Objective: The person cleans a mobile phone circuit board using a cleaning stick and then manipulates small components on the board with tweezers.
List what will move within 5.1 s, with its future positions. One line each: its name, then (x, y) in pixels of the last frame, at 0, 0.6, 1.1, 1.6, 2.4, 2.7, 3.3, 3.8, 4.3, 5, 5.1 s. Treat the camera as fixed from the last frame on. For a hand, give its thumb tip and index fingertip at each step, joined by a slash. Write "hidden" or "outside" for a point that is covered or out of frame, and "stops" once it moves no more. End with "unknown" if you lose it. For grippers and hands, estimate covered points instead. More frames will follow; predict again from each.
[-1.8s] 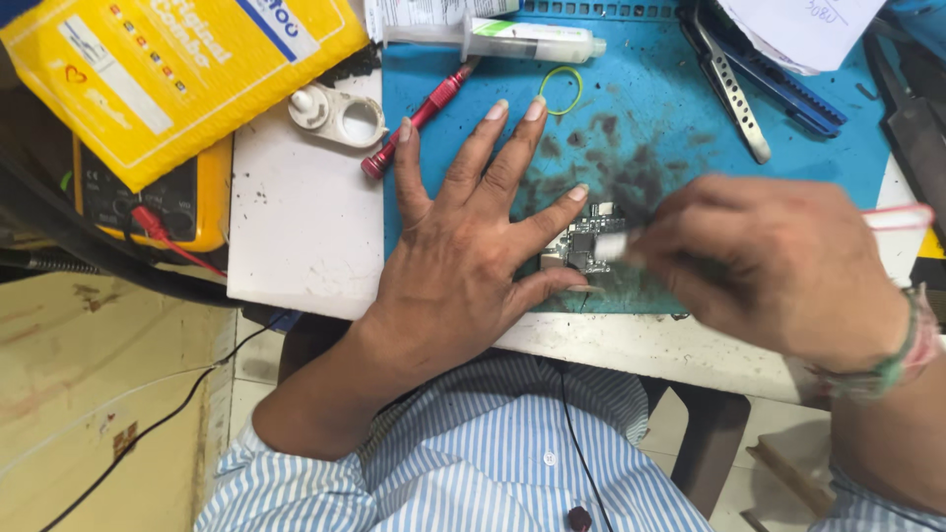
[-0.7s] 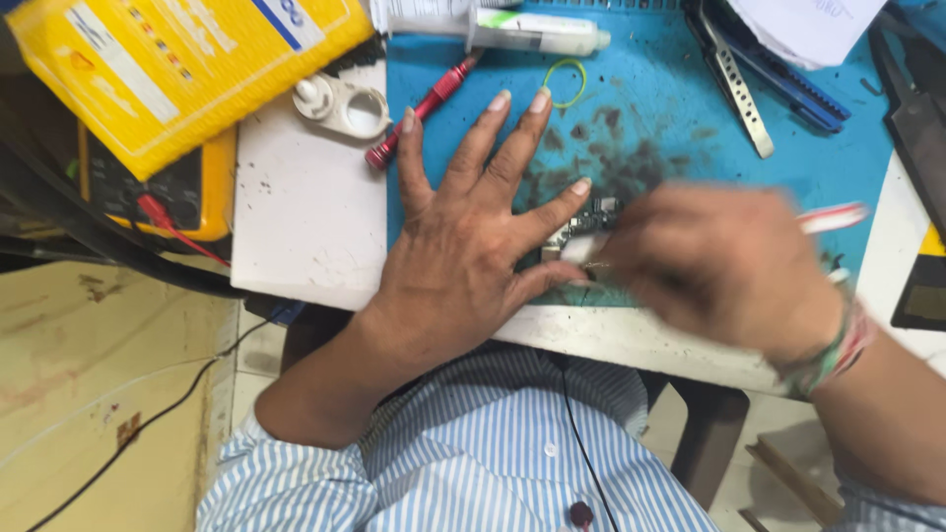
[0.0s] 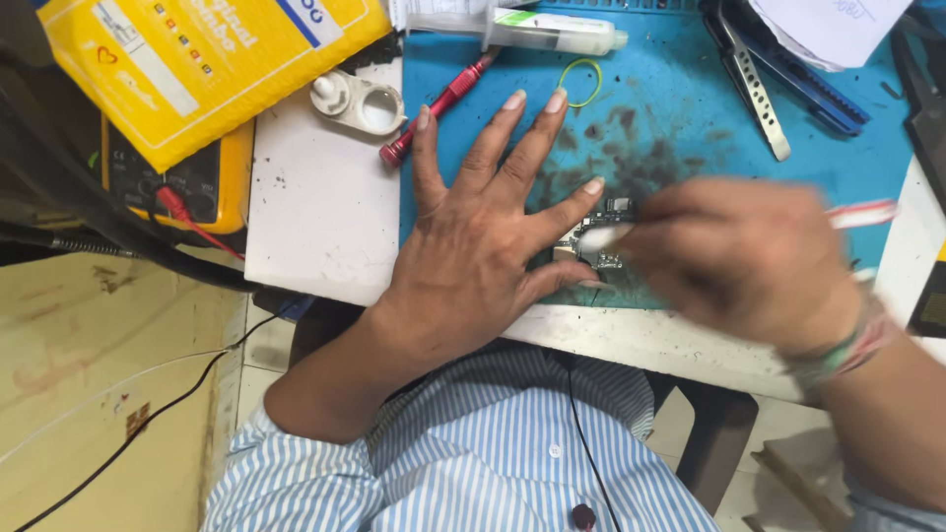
red and white cleaning brush: (599, 238) (562, 247) (583, 242) (600, 221) (623, 236) (592, 248) (650, 203) (611, 234) (585, 243) (612, 219) (604, 222)
right hand: (624, 249)/(625, 239) (601, 271)/(602, 246) (614, 261)/(603, 236) (644, 242)/(632, 226) (666, 260)/(646, 248) (666, 255)/(641, 243) (692, 231)/(666, 225) (646, 243)/(617, 239) (685, 243)/(653, 233) (656, 229)/(624, 216) (650, 236)/(621, 231)

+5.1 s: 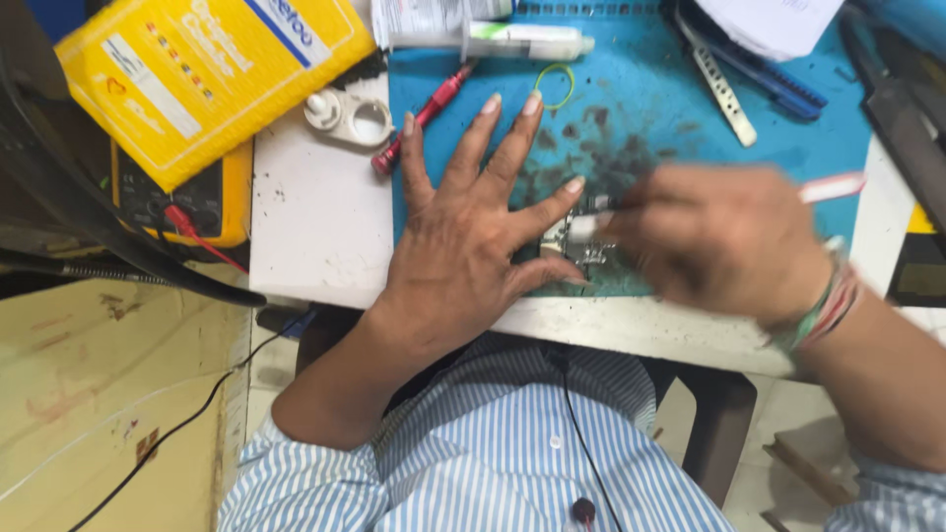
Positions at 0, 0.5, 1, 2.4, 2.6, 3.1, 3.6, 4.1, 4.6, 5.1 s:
red and white cleaning brush: (584, 228) (567, 251) (585, 217) (608, 204) (590, 227) (728, 62) (802, 23) (792, 23) (803, 21) (612, 189)
small phone circuit board: (579, 235) (584, 230) (583, 241) (582, 223) (579, 214) (571, 225) stops
left hand: (578, 289)/(580, 198) (582, 285)/(585, 197) (579, 283)/(581, 191) (578, 276)/(579, 198) (577, 283)/(578, 201) (581, 295)/(546, 192) (575, 286)/(534, 192) (568, 277)/(534, 194) (564, 269)/(535, 190) (560, 264)/(546, 196)
right hand: (627, 239)/(600, 234) (632, 245)/(607, 236) (625, 245)/(610, 233) (643, 253)/(631, 250) (638, 227)/(635, 227) (756, 98)/(765, 90) (825, 71)/(836, 55) (837, 77)/(847, 51) (817, 105)/(822, 73) (642, 210)/(619, 191)

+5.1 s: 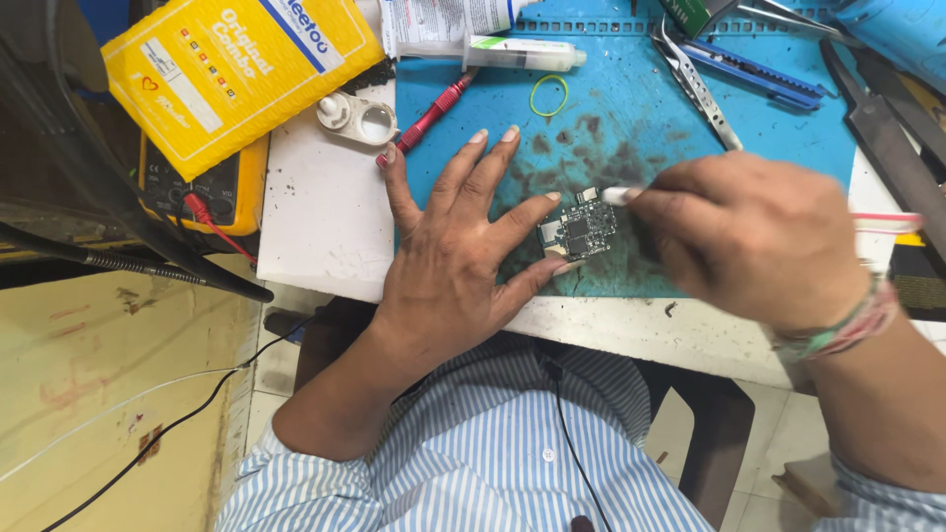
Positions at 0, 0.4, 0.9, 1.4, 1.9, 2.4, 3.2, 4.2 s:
red and white cleaning brush: (618, 195) (567, 225) (565, 244) (566, 240) (602, 176) (590, 248) (583, 219) (562, 248)
right hand: (648, 216)/(625, 197) (628, 224)/(599, 209) (646, 234)/(614, 216) (648, 224)/(619, 213) (645, 204)/(614, 181) (646, 247)/(619, 240) (630, 241)/(598, 225) (599, 260)/(575, 245)

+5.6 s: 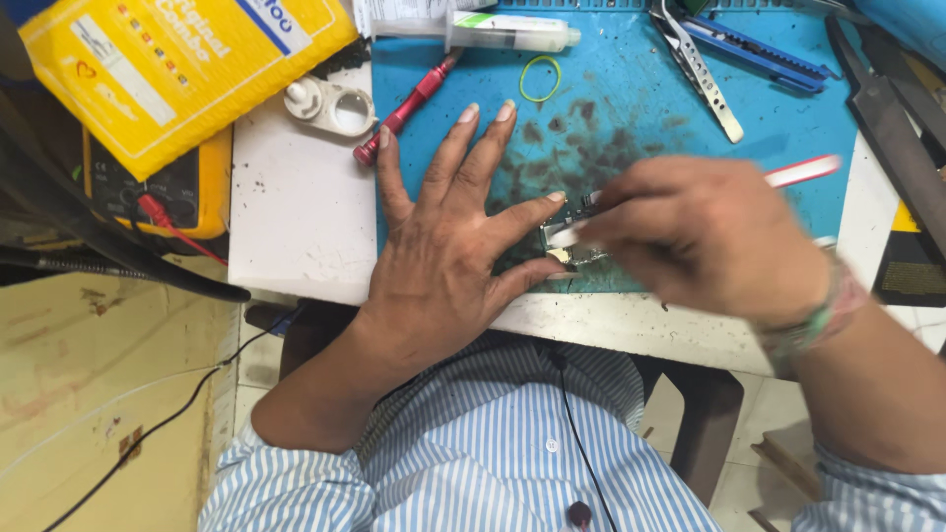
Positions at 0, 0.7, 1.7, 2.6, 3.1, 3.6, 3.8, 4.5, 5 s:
red and white cleaning brush: (563, 236) (603, 230) (588, 223) (585, 236) (591, 229) (583, 225) (571, 258) (659, 213) (562, 234)
left hand: (562, 280)/(554, 205) (563, 278)/(555, 202) (564, 282)/(557, 207) (563, 281)/(557, 205) (564, 281)/(560, 206) (566, 280)/(558, 204) (565, 281)/(559, 209) (566, 274)/(540, 232) (568, 280)/(563, 187)
right hand: (614, 246)/(581, 228) (633, 249)/(599, 235) (657, 255)/(626, 240) (642, 244)/(615, 232) (617, 243)/(590, 222) (626, 245)/(610, 231) (617, 261)/(591, 250) (682, 226)/(668, 204) (595, 248)/(582, 226)

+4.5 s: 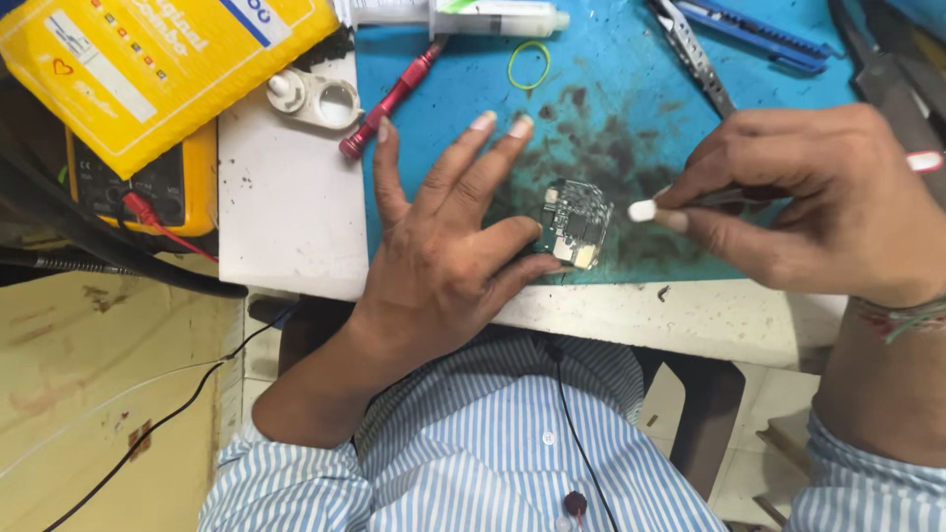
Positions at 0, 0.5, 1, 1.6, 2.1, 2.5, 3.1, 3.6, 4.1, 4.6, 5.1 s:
red and white cleaning brush: (643, 211) (548, 234) (557, 217) (557, 250) (575, 206) (572, 236) (566, 231) (574, 221) (586, 216) (564, 226) (597, 188)
left hand: (554, 274)/(528, 233) (556, 280)/(549, 187) (560, 283)/(549, 188) (561, 285)/(549, 190) (564, 285)/(552, 192) (561, 285)/(553, 193) (561, 286)/(552, 192) (560, 287)/(550, 197) (562, 284)/(548, 192) stops
right hand: (666, 223)/(651, 202) (581, 247)/(567, 226) (587, 254)/(577, 242) (592, 251)/(582, 238) (611, 237)/(605, 226) (619, 250)/(605, 238) (614, 251)/(597, 237) (607, 243)/(596, 227) (603, 230)/(592, 214) (598, 241)/(574, 224) (636, 214)/(633, 196)

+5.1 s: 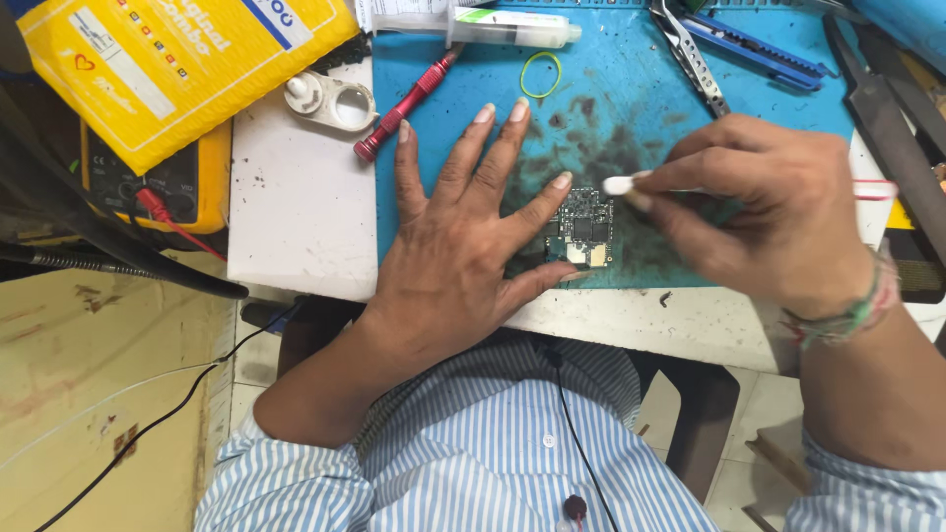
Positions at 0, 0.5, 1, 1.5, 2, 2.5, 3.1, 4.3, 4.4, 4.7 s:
red and white cleaning brush: (618, 185) (585, 190) (576, 193) (598, 155) (593, 202) (578, 198) (582, 227) (618, 206) (590, 239) (599, 226)
left hand: (575, 280)/(565, 183) (578, 276)/(558, 189) (577, 276)/(557, 193) (578, 279)/(549, 195) (574, 270)/(568, 235) (572, 270)/(561, 236) stops
right hand: (657, 212)/(655, 193) (626, 207)/(604, 192) (620, 211)/(599, 192) (642, 188)/(645, 170) (614, 224)/(598, 204) (622, 217)/(607, 202) (648, 238)/(626, 219) (662, 221)/(633, 210) (658, 242)/(632, 237) (655, 237)/(632, 224)

